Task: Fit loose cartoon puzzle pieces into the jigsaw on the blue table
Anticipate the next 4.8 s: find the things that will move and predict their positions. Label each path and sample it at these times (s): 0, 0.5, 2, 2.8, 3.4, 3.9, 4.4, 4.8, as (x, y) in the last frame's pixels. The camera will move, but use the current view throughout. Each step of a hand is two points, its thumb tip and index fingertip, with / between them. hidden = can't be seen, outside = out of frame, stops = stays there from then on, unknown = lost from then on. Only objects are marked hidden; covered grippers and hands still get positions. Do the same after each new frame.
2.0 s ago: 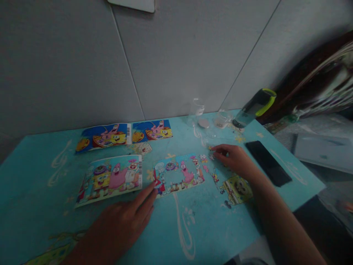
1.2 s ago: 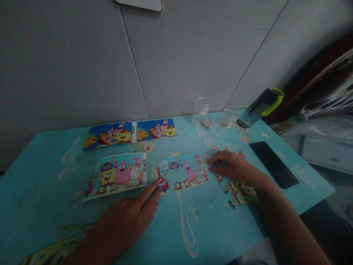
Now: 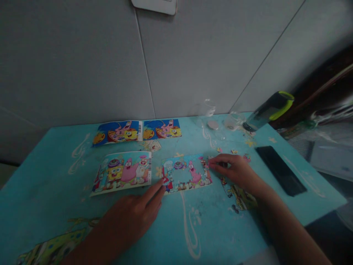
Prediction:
pink and teal puzzle piece: (207, 162) (221, 150) (219, 150) hidden hidden hidden hidden hidden
teal patterned puzzle piece: hidden hidden (228, 159) (202, 166) (205, 161) (206, 161) (205, 161) (203, 165)
right hand: (212, 166)/(207, 164) (228, 156)/(222, 156) (228, 160)/(231, 159) (205, 170)/(202, 170) (212, 163)/(208, 161) (211, 163)/(208, 161) (210, 164)/(208, 162) (208, 165)/(205, 162)

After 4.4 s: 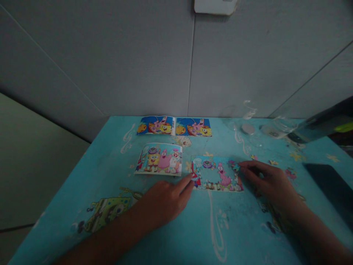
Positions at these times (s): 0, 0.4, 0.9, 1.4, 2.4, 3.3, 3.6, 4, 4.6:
teal patterned puzzle piece: (236, 166) (234, 169) (230, 164) (227, 164) (224, 165) stops
right hand: (243, 170)/(240, 168) (241, 171)/(237, 168) (236, 169)/(231, 165) (232, 167)/(226, 166) (228, 171)/(223, 167) (230, 169)/(225, 166) (229, 169)/(225, 166) (228, 170)/(222, 167) (228, 172)/(221, 166)

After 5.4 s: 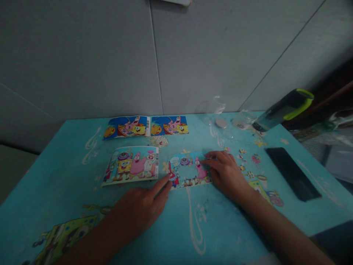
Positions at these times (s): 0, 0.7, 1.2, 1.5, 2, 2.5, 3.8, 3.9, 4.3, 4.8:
pink and white puzzle piece: hidden hidden (252, 156) (251, 155) (241, 153) (221, 167) (203, 164) stops
right hand: (213, 167)/(201, 163) (227, 169)/(220, 175) (256, 156)/(257, 152) (253, 156)/(253, 154) (244, 155)/(244, 155) (225, 172)/(220, 169) (207, 166)/(202, 164) (207, 165)/(202, 164) (205, 168)/(201, 166) (211, 170)/(201, 166)

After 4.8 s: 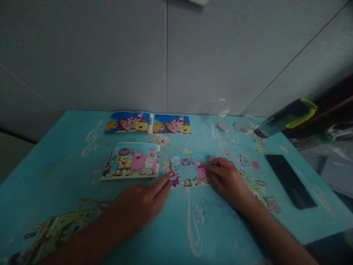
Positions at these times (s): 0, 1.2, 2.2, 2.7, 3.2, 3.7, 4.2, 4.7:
white and red puzzle piece: hidden (247, 156) (242, 159) (230, 159) (218, 154) (207, 160) stops
left hand: (157, 196)/(169, 185) (149, 194)/(168, 189) (151, 194)/(167, 189) (153, 194)/(170, 189) stops
right hand: (211, 172)/(202, 167) (212, 182)/(207, 186) (242, 163)/(243, 164) (234, 160)/(229, 159) (220, 156)/(215, 153) (206, 163)/(206, 160) (209, 165)/(204, 163) (210, 167)/(206, 165)

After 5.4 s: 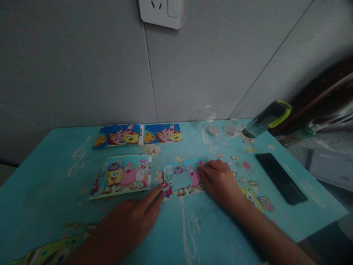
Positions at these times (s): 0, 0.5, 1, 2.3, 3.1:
pink and yellow puzzle piece: hidden hidden hidden (218, 155) (199, 171)
right hand: (202, 172)/(197, 170) (202, 171)/(198, 171) (203, 172)/(197, 168) (221, 157)/(220, 154) (205, 171)/(202, 169)

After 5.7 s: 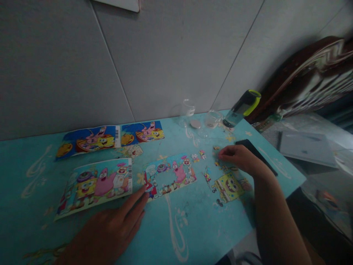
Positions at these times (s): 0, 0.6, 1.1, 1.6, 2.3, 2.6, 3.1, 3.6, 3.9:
yellow and white puzzle piece: (217, 163) (223, 165) (205, 174) (172, 183) (171, 182) (169, 175) (169, 179) (164, 211) (167, 211)
left hand: (132, 215)/(150, 199) (134, 213)/(150, 198) (133, 213)/(148, 198) (139, 211)/(149, 195) stops
right hand: (219, 157)/(219, 158) (226, 167)/(225, 166) (210, 179)/(205, 175) (178, 181)/(177, 183) (171, 178)/(171, 180) (170, 174)/(171, 175) (171, 178)/(169, 179) (169, 211)/(164, 216) (169, 213)/(165, 217)

